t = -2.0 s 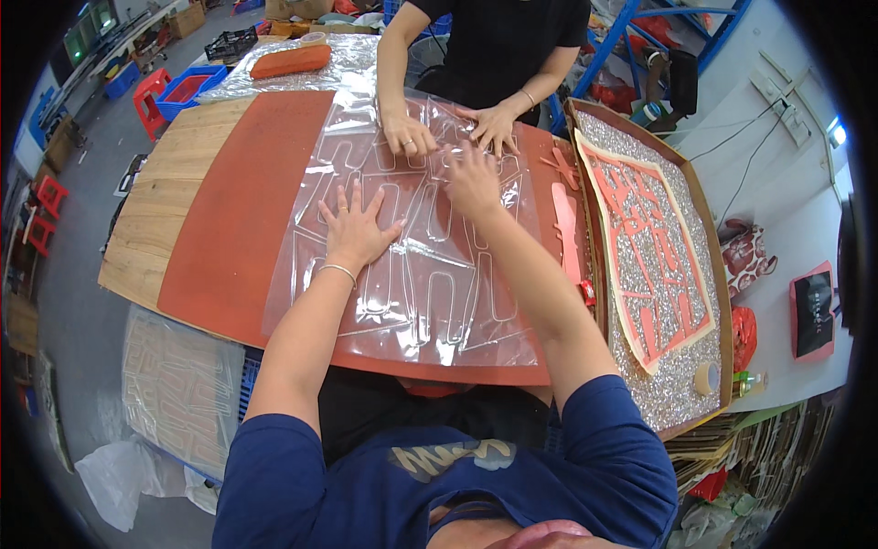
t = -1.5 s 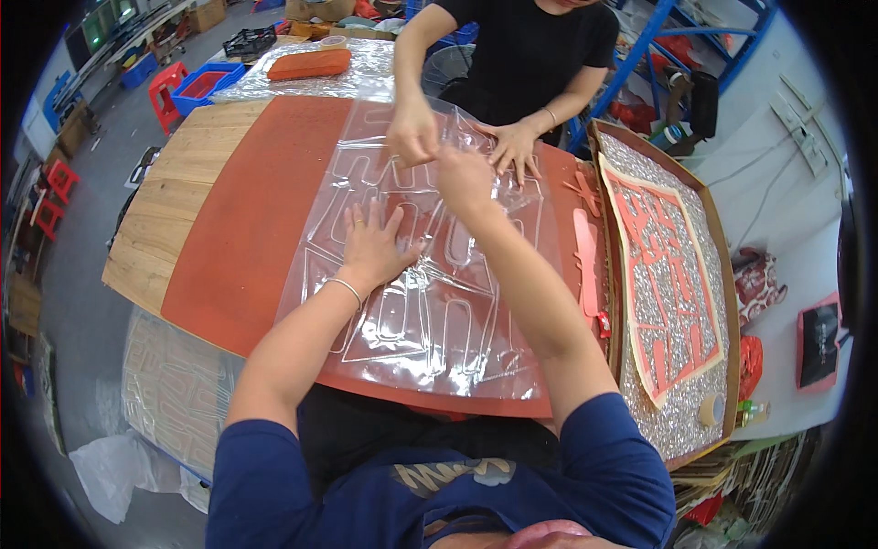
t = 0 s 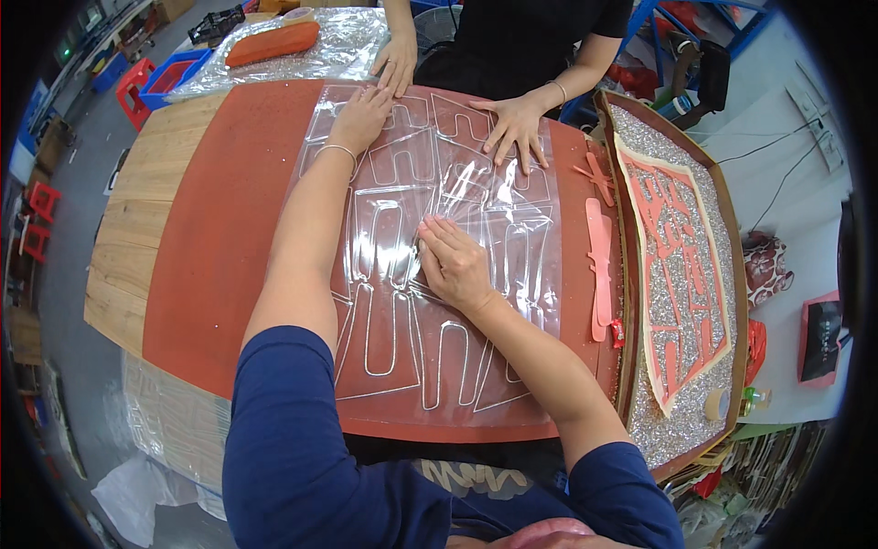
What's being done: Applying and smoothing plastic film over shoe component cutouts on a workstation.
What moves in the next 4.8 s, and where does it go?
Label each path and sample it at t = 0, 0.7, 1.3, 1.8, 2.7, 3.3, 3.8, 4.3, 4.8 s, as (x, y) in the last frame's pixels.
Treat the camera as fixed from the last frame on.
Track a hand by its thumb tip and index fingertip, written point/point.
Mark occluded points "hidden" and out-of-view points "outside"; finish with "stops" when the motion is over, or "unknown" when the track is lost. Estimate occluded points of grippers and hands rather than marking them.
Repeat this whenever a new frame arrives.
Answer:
large clear plastic film: (432, 247) (420, 244) (418, 246) (413, 294) (369, 439) (380, 461) (384, 467) (377, 472) (373, 456)
left hand: (384, 115)/(390, 102) (365, 104)/(379, 96) (361, 129)/(364, 120) (315, 237)/(314, 219) (223, 449)/(219, 447) outside/(449, 523) (327, 503)/(316, 487) (266, 489)/(261, 482) (198, 462)/(188, 447)
right hand: (427, 244)/(424, 227) (446, 245)/(441, 231) (438, 242)/(431, 232) (520, 305)/(508, 295) (495, 543)/(484, 545) outside (493, 547)/outside (514, 548)/outside outside

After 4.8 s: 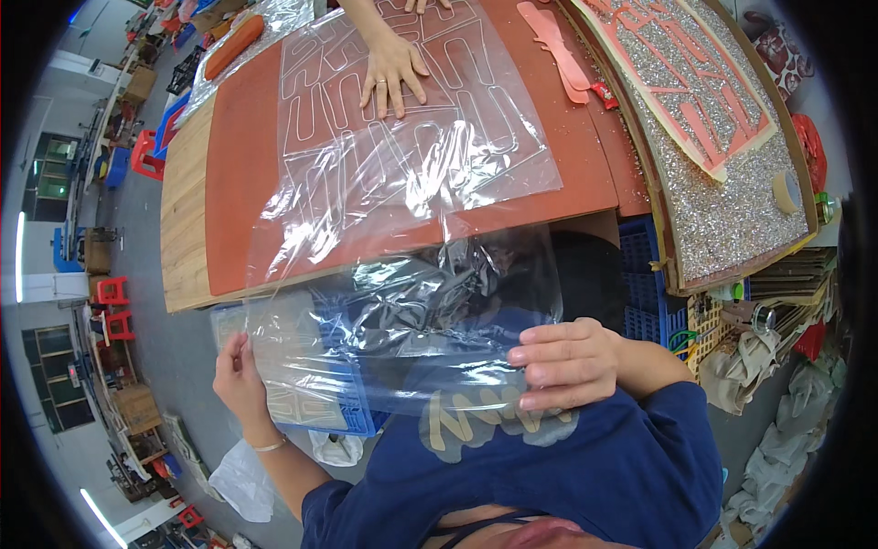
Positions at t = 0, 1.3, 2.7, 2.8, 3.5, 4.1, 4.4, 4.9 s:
large clear plastic film: (405, 295) (329, 410) (279, 422) (280, 420) (241, 460) (179, 256) (184, 234) (187, 217)
left hand: (250, 346)/(239, 331) (410, 400)/(403, 366) (258, 523)/(253, 510) (262, 529)/(257, 518) (178, 495)/(184, 492) (98, 161)/(78, 170) (135, 139)/(95, 148) (139, 167)/(132, 179)
right hand: (532, 388)/(519, 394) (472, 135)/(453, 121) (403, 386)/(382, 366) (400, 401)/(381, 384) (321, 385)/(315, 380) (254, 275)/(265, 287) (256, 268)/(267, 283) (257, 265)/(265, 283)

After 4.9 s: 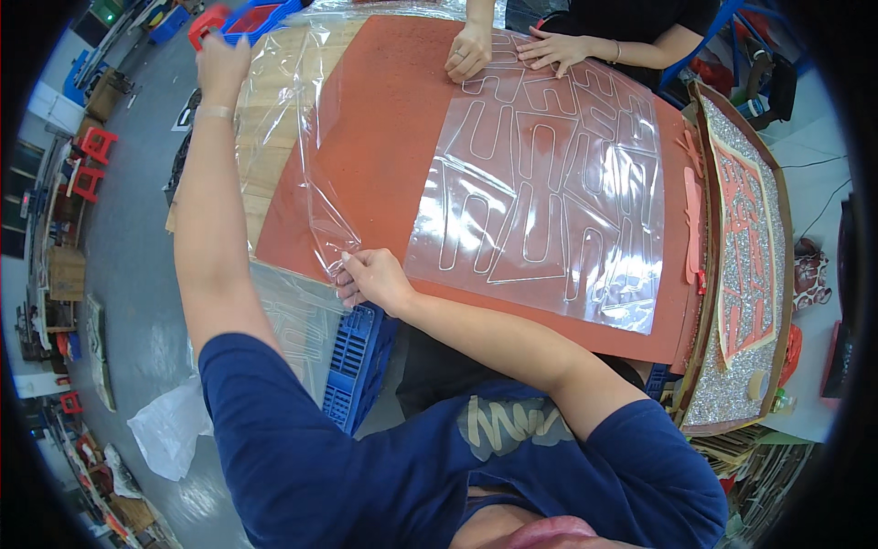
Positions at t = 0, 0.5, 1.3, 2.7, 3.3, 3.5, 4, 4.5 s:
large clear plastic film: (288, 151) (318, 137) (344, 173) stops
narrow clear plastic strip: hidden hidden hidden hidden hidden hidden (544, 284) (565, 288)
left hand: (242, 39)/(219, 48) (307, 249)/(283, 231) (526, 324)/(523, 305) (549, 289)/(557, 300) (569, 303)/(572, 282) (548, 300)/(547, 282) (539, 292)/(537, 283) (543, 301)/(541, 271)
right hand: (342, 256)/(338, 277) (361, 266)/(354, 268) (581, 323)/(586, 302) (569, 304)/(576, 297) (579, 283)/(574, 282) (563, 280)/(560, 277) (534, 296)/(547, 284) (590, 276)/(594, 277)

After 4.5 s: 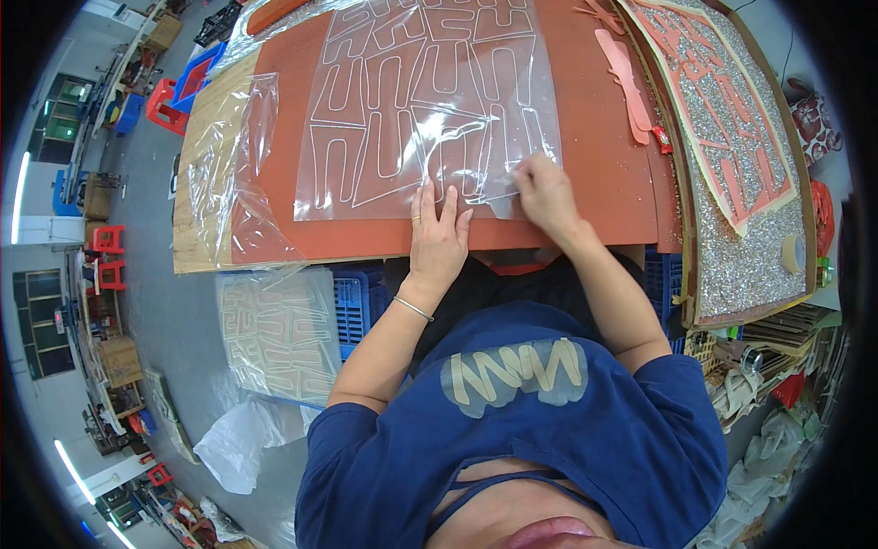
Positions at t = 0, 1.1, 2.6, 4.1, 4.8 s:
narrow clear plastic strip: (491, 196) (525, 175) (555, 76) (755, 443) (740, 300)
left hand: (467, 215)/(450, 187) (470, 182)/(459, 163) (559, 246)/(557, 197) (526, 235)/(536, 189) (526, 234)/(540, 192)
right hand: (514, 175)/(520, 175) (590, 132)/(588, 144) (619, 19)/(627, 17) (778, 444)/(779, 445) (778, 294)/(774, 298)

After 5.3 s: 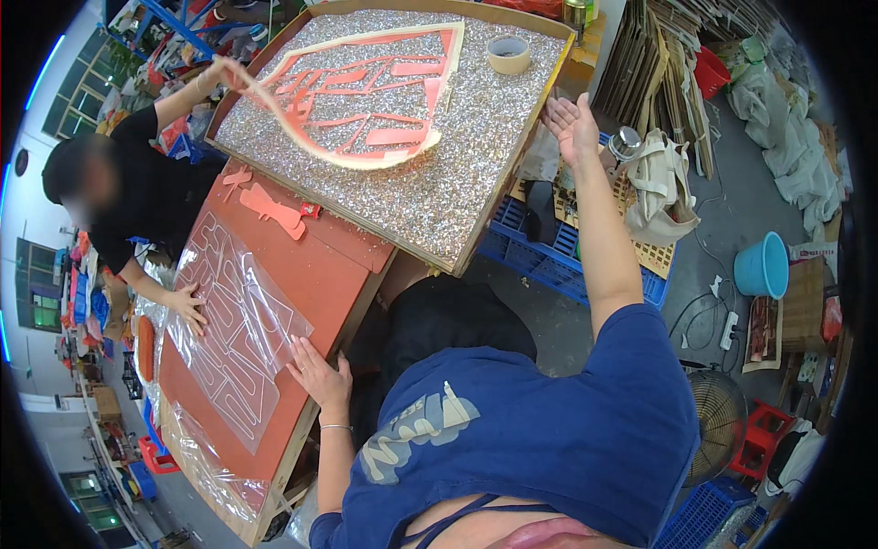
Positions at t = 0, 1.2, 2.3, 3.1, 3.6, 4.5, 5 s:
pink cutout stencil with taped border: (359, 96) (359, 96) (359, 96) (214, 287) (245, 309) (277, 333) (283, 336)
left hand: (337, 355)/(302, 337) (293, 359)/(265, 349) (214, 322)/(243, 303) (153, 431)/(159, 383) (242, 423)/(240, 412) (237, 445)/(235, 436) (249, 451)/(248, 444)
right hand: (585, 94)/(559, 101) (325, 290)/(321, 286) (374, 69)/(348, 93) (285, 262)/(270, 234) (309, 227)/(317, 198) (309, 266)/(299, 252) (314, 269)/(305, 258)

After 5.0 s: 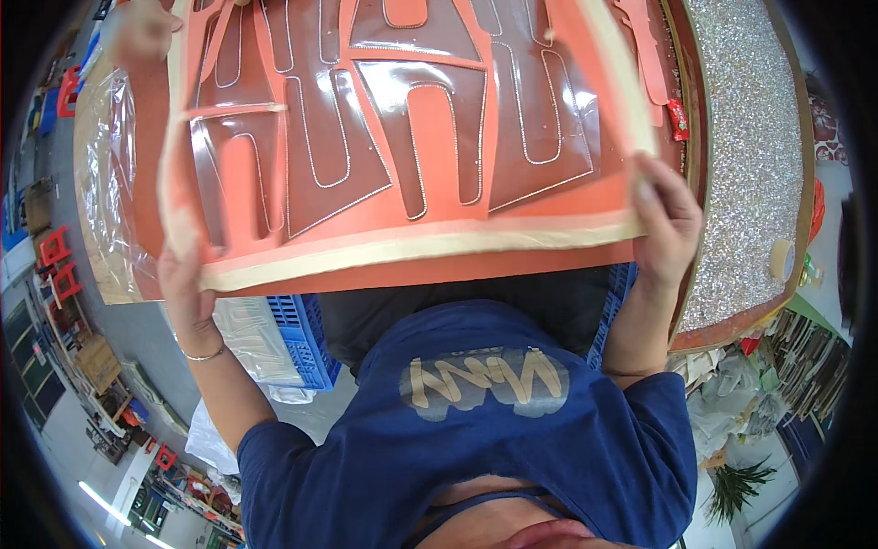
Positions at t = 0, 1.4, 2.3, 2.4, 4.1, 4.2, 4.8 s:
pink cutout stencil with taped border: (384, 89) (397, 92) (335, 116) (332, 117) (357, 78) stops
left hand: (195, 241)/(195, 217) (208, 235)/(212, 218) (199, 246)/(220, 242) (195, 248)/(217, 244) (379, 304)/(334, 229) (381, 305)/(336, 229) (386, 315)/(335, 229)
right hand: (626, 177)/(627, 145) (614, 195)/(612, 174) (621, 189)/(614, 163) (620, 189)/(614, 164) (473, 294)/(517, 189) (458, 299)/(493, 189) (538, 85)/(568, 26)

